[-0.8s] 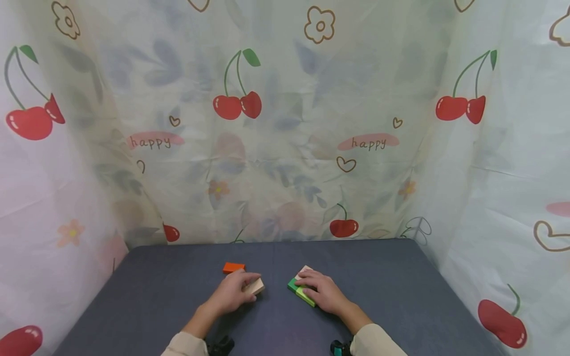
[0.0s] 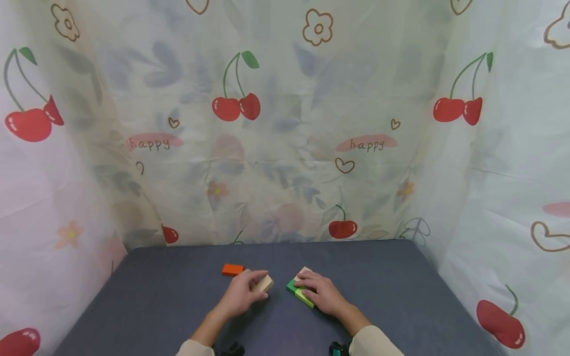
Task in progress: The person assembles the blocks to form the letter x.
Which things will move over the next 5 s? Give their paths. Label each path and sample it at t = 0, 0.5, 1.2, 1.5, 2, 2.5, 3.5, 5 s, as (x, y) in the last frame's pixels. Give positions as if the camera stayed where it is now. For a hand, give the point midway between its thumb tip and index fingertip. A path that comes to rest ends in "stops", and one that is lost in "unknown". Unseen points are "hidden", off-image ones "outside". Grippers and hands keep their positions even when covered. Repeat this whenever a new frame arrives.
plain wooden block: (264, 285) (271, 288) (279, 294) (282, 294) (285, 294) (285, 295) stops
left hand: (269, 279) (275, 282) (283, 288) (285, 289) (288, 290) (289, 290) (289, 289) (270, 277)
right hand: (298, 283) (298, 283) (298, 282) (298, 283) (298, 283) (298, 283) (293, 285) (290, 297)

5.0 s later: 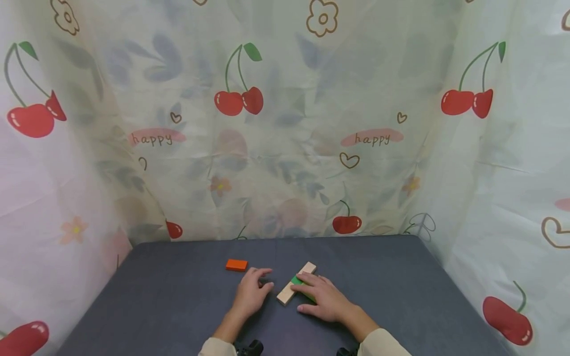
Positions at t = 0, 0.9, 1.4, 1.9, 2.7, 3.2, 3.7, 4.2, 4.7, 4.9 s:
orange block: (237, 265) (237, 265) (237, 265) (239, 265) (239, 267) (241, 269) (247, 269) (252, 262) (257, 262) (261, 265)
left hand: (273, 273) (250, 268) (246, 267) (246, 266) (244, 268) (246, 269) (252, 268) (257, 260) (261, 258) (264, 261)

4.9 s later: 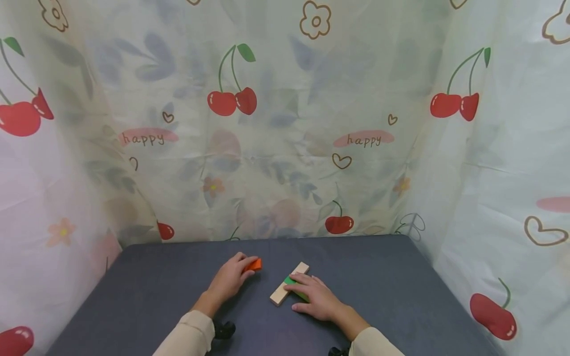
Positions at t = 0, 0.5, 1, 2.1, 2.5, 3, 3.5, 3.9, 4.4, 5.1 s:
orange block: (254, 265) (258, 268) (262, 272) (273, 276) (276, 275) (278, 275) stops
left hand: (257, 261) (261, 264) (265, 268) (276, 273) (279, 272) (280, 272) (278, 272) (281, 277) stops

